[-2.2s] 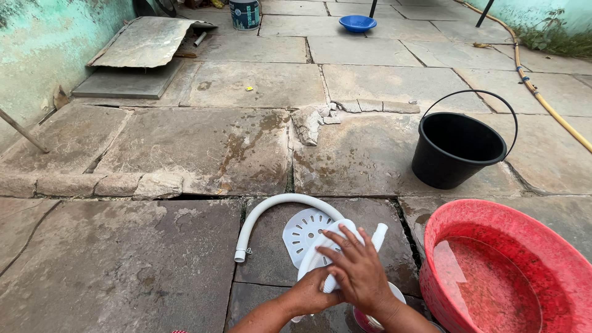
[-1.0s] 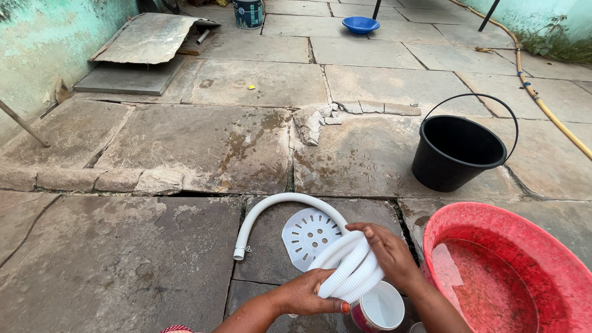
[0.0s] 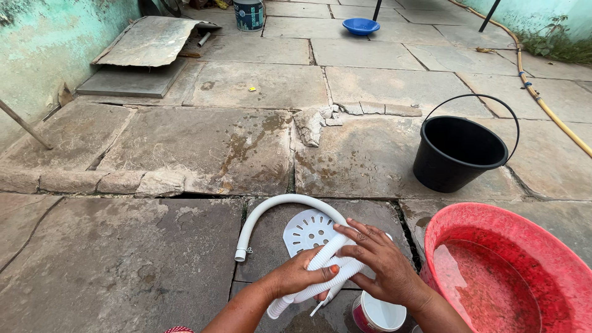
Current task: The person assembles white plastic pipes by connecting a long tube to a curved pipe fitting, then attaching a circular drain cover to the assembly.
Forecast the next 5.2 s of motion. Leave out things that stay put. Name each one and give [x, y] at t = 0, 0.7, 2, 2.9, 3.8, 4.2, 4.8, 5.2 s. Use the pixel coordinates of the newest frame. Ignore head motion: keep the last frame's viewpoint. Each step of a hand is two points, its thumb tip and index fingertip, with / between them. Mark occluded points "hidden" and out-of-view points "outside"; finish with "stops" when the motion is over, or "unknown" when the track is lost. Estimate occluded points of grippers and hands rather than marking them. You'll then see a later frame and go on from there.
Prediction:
coiled white corrugated hose: [328, 268] [333, 264] [308, 244] [309, 248] [336, 249] [328, 258] [342, 232] [336, 259]
left hand: [337, 264]/[339, 258] [338, 279]/[337, 268] [318, 235]/[320, 235] [323, 244]/[329, 242] [314, 254]/[302, 232] [314, 258]/[319, 247] [310, 238]/[303, 234] [322, 255]/[318, 232]
right hand: [346, 278]/[342, 257] [355, 274]/[345, 249] [322, 273]/[320, 247] [319, 278]/[310, 274] [335, 255]/[330, 267] [333, 266]/[323, 273] [376, 237]/[357, 232] [339, 262]/[330, 263]

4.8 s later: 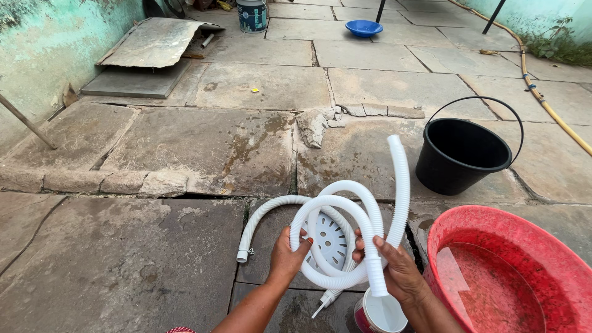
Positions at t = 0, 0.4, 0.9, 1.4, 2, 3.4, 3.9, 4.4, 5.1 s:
coiled white corrugated hose: [344, 233] [338, 260] [349, 240] [336, 258] [355, 232] [331, 260] [331, 231] [298, 228] [323, 235]
left hand: [312, 239]/[306, 236] [325, 256]/[320, 233] [314, 241]/[307, 238] [320, 249]/[318, 234] [315, 234]/[295, 214] [339, 265]/[338, 254] [330, 246]/[333, 223] [294, 216]/[298, 211] [339, 252]/[324, 238]
right hand: [378, 238]/[359, 233] [342, 263]/[332, 265] [377, 241]/[358, 237] [343, 267]/[332, 266] [385, 235]/[363, 230] [348, 260]/[346, 242] [353, 248]/[350, 248] [338, 277]/[322, 266] [331, 269]/[322, 264]

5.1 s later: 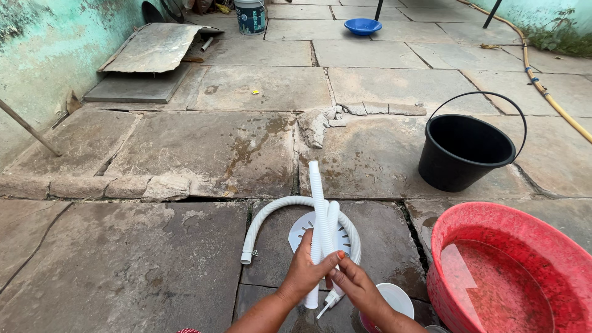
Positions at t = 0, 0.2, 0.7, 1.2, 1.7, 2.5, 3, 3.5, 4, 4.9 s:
coiled white corrugated hose: [324, 236] [313, 240] [326, 247] [309, 234] [323, 243] [329, 235] [323, 228] [338, 256] [327, 253] [337, 233]
left hand: [340, 253]/[325, 239] [309, 224]/[309, 223] [342, 253]/[327, 238] [303, 220]/[300, 218] [337, 245]/[323, 233] [346, 262]/[332, 235] [328, 244]/[317, 217] [337, 286]/[350, 244] [312, 249]/[318, 224] [310, 229]/[298, 206]
right hand: [332, 270]/[324, 265] [323, 289]/[333, 282] [330, 286]/[321, 281] [328, 291]/[328, 276] [323, 284]/[317, 267] [320, 282]/[324, 279] [339, 268]/[335, 242] [357, 246]/[366, 220] [352, 247]/[348, 248] [359, 230]/[362, 220]

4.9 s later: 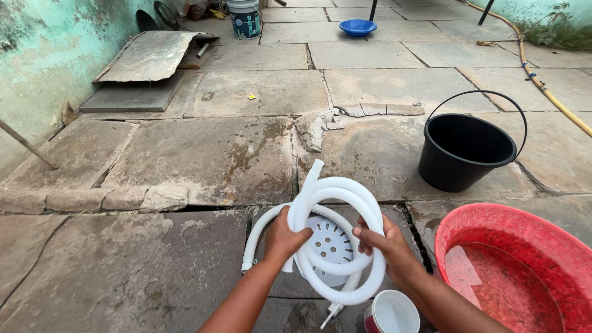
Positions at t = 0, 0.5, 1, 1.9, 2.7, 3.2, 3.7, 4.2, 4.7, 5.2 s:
coiled white corrugated hose: [335, 236] [323, 245] [325, 265] [339, 275] [312, 302] outside outside outside outside [333, 326]
left hand: [308, 233]/[296, 210] [302, 239]/[288, 223] [295, 268]/[280, 256] [309, 276]/[296, 237] [287, 302]/[275, 273] outside/[305, 326] outside/[329, 309] outside/[323, 317] outside/[316, 309] outside/[318, 304]
right hand: [356, 233]/[359, 222] [339, 242]/[345, 231] [346, 256]/[348, 243] [375, 266]/[374, 249] [346, 290]/[354, 261] outside/[311, 329] [373, 294]/[370, 271] [351, 316]/[345, 281] [343, 308]/[349, 286] [351, 305]/[355, 273]

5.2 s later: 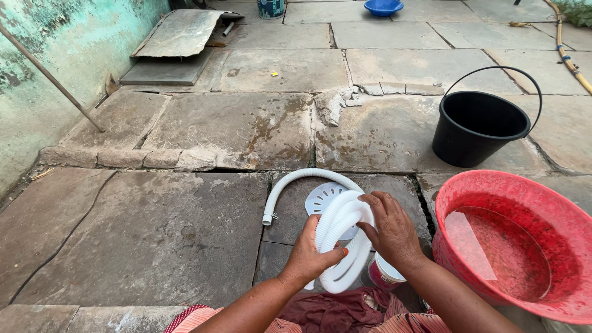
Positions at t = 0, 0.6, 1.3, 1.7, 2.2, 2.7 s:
coiled white corrugated hose: [344, 239] [347, 248] [353, 261] [356, 266] [344, 262] [343, 257]
left hand: [345, 252]/[333, 224] [353, 268]/[340, 234] [348, 266]/[342, 253] [337, 259]/[338, 226] [327, 252]/[330, 220] [319, 242]/[324, 214]
right hand: [360, 225]/[364, 197] [362, 244]/[354, 211] [358, 237]/[361, 209] [363, 241]/[361, 213] [353, 243]/[359, 216] [348, 239]/[355, 209]

